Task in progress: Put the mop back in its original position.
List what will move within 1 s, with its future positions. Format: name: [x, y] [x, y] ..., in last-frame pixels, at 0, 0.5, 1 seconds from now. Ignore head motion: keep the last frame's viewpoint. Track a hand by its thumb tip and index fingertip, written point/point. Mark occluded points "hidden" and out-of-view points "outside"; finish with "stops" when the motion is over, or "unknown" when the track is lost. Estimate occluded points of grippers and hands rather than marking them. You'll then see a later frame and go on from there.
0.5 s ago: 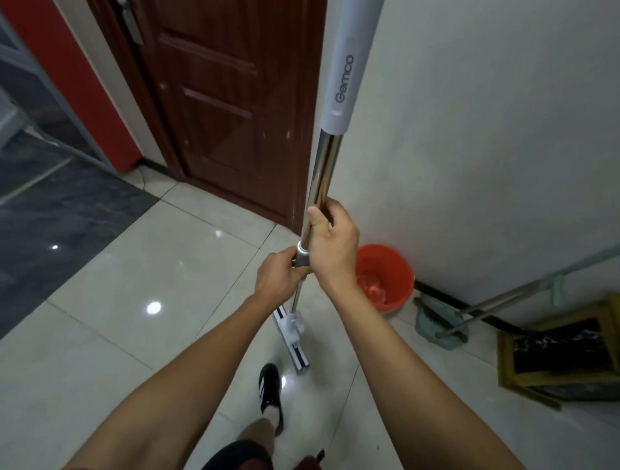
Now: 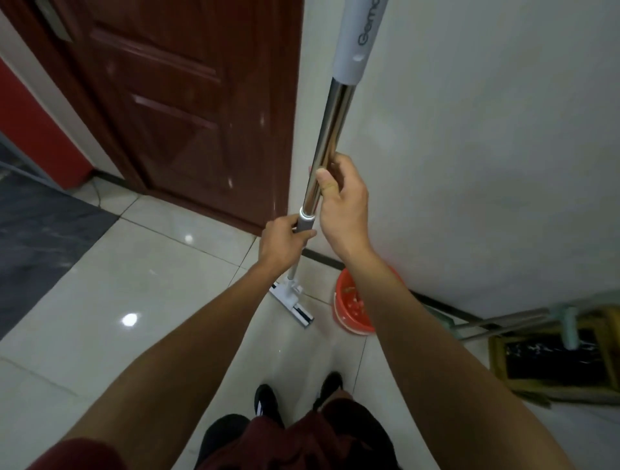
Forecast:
white and steel flat mop: [310, 202] [322, 169] [333, 150]
left hand: [313, 234]/[309, 236] [320, 196]/[317, 198] [328, 179]/[329, 176]
right hand: [323, 169]/[321, 157] [335, 138]/[329, 134] [344, 123]/[340, 118]

